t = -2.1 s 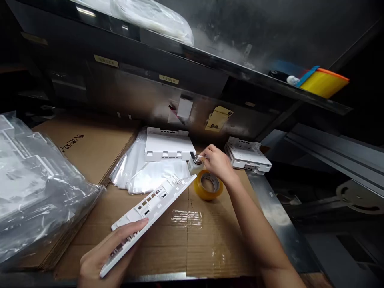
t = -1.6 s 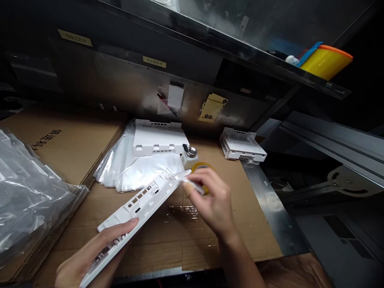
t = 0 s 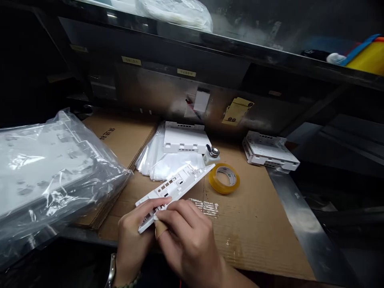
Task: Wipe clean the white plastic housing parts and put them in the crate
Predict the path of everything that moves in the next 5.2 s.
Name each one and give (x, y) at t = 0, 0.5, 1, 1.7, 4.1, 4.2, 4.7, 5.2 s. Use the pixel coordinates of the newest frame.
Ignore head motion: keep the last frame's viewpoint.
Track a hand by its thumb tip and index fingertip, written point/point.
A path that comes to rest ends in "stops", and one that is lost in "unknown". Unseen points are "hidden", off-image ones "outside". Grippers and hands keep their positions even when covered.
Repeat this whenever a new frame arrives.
white plastic housing panel: (175, 190) (172, 190) (180, 196) (175, 215) hidden (174, 238) (199, 252) (180, 223)
small white cleaning sponge: (157, 214) (240, 168) (212, 220) outside (244, 200) (246, 203) (234, 222) (226, 173)
left hand: (161, 214)/(168, 203) (162, 206)/(162, 200) (110, 195)/(137, 177) (156, 204)/(164, 173) unknown
right hand: (164, 219)/(157, 218) (234, 169)/(232, 167) (213, 217)/(207, 208) outside (244, 204)/(242, 197) (241, 201)/(240, 195) (227, 217)/(225, 211) (224, 171)/(225, 170)

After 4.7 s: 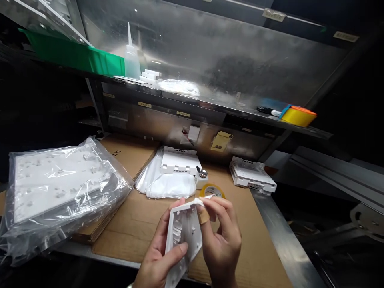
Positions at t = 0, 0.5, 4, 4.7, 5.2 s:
white plastic housing panel: (183, 238) (171, 227) (166, 260) (242, 245) (232, 243)
small white cleaning sponge: (199, 202) (211, 190) (214, 196) stops
left hand: (189, 238)/(177, 203) (153, 221)/(146, 198) (146, 242)/(151, 239) (172, 188)/(171, 178) (171, 180)/(171, 179)
right hand: (202, 211)/(199, 203) (211, 189)/(211, 188) (213, 268)/(196, 251) (283, 269)/(267, 253) (269, 265)/(246, 253)

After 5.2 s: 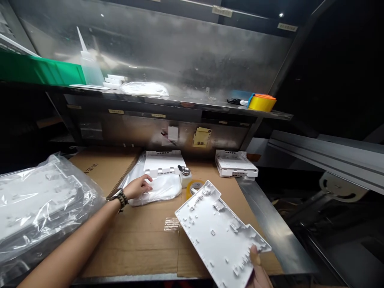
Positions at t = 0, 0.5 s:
white plastic housing panel: (221, 234) (156, 253)
clear plastic bag: (159, 189) (166, 197)
left hand: (155, 184)/(154, 183) (177, 211)/(173, 203)
right hand: (253, 246)/(236, 240) (199, 223)/(185, 220)

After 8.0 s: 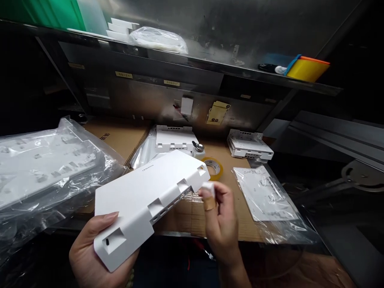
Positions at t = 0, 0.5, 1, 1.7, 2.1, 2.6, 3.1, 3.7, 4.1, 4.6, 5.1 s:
white plastic housing panel: (150, 200) (151, 202) (153, 201) (155, 199) (162, 196) (165, 210) (174, 209) (171, 218) (168, 209) (177, 211) (190, 215)
small white cleaning sponge: (208, 189) (187, 194) (176, 214) (161, 216) (233, 194) (229, 193) (230, 198) (233, 204) (245, 205) (240, 206) (255, 216)
left hand: (118, 213)/(117, 191) (126, 217)/(120, 193) unknown
right hand: (207, 194)/(207, 184) (191, 200)/(188, 194) (179, 215)/(176, 211) (166, 218)/(162, 215) (231, 185)/(227, 183) (229, 191)/(221, 196) (231, 198)/(225, 199) (235, 206)/(228, 204) (249, 198)/(241, 197) (242, 196)/(234, 199) (257, 206)/(248, 204)

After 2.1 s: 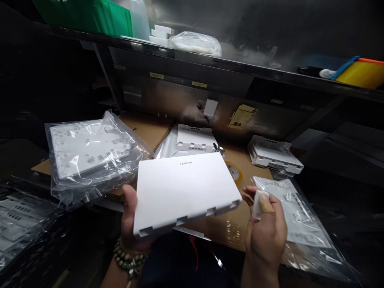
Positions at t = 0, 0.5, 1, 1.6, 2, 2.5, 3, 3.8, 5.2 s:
white plastic housing panel: (185, 192) (188, 206) (195, 207) (193, 215) (191, 205) (200, 209) (211, 215) (190, 193) hidden
small white cleaning sponge: (259, 203) (255, 201) (256, 208) (261, 214) (276, 219) (268, 218) (287, 232) (178, 233) (252, 187)
left hand: (128, 182)/(157, 172) (121, 200)/(151, 181) (148, 180)/(161, 175) (165, 198)/(164, 183) (173, 213)/(173, 208) (176, 219)/(181, 215) (169, 182)/(189, 176) (169, 171)/(183, 158) unknown
right hand: (259, 194)/(252, 191) (255, 199)/(243, 203) (256, 207)/(247, 207) (260, 216)/(250, 213) (278, 211)/(266, 208) (269, 207)/(258, 208) (289, 222)/(276, 217) (180, 237)/(175, 232) (250, 193)/(249, 184)

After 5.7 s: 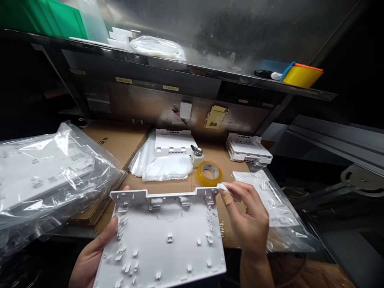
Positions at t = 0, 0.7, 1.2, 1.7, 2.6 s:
white plastic housing panel: (165, 236) (166, 238) (172, 237) (181, 224) (136, 248)
small white cleaning sponge: (222, 187) (222, 187) (173, 197) (218, 164) (207, 173)
left hand: (112, 213)/(132, 199) (120, 221)/(126, 195) (168, 212)/(163, 189) (157, 209)/(149, 189) (84, 221)/(135, 203)
right hand: (224, 193)/(224, 185) (227, 191)/(225, 185) (185, 200)/(180, 192) (217, 168)/(218, 162) (215, 187)/(215, 183)

